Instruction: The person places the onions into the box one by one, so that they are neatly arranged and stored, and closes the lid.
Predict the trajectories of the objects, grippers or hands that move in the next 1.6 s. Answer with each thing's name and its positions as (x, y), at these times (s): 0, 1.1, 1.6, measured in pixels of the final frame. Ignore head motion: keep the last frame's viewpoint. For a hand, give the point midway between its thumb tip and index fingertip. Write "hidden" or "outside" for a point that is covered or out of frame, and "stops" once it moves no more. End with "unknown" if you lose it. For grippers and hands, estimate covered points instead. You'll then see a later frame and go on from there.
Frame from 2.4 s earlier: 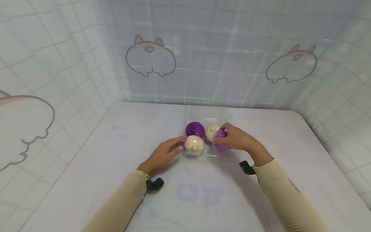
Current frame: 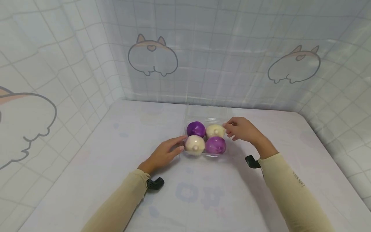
right hand: (220, 127) (233, 117) (228, 118)

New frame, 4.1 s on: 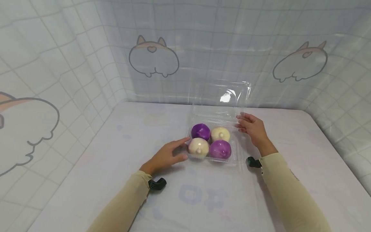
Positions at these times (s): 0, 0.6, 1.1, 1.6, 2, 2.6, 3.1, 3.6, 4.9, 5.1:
clear plastic box with hinged lid: (215, 129) (215, 129) (215, 130) (216, 135) (215, 137) (215, 137) stops
left hand: (183, 149) (184, 149) (184, 149) (184, 149) (185, 149) (184, 149) (180, 141) (181, 139) (178, 140) (179, 141)
right hand: (236, 117) (237, 119) (237, 121) (235, 123) (238, 126) (241, 122) (240, 124) (240, 124) (241, 133) (241, 135)

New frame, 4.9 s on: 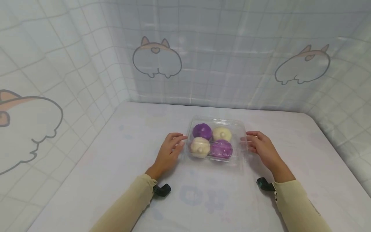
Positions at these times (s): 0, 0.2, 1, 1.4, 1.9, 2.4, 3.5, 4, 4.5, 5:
left hand: (180, 141) (181, 141) (180, 140) (180, 147) (181, 154) stops
right hand: (243, 134) (243, 136) (245, 147) (243, 152) (243, 159) (242, 161) stops

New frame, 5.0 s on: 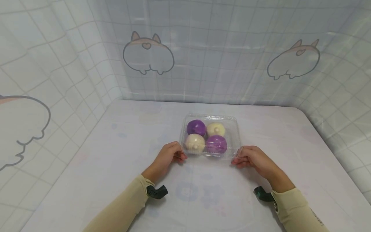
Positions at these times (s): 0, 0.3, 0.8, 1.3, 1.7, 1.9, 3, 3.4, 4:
left hand: (176, 153) (176, 153) (176, 152) (176, 153) (176, 152) (176, 152) (178, 152) (175, 149) (171, 145)

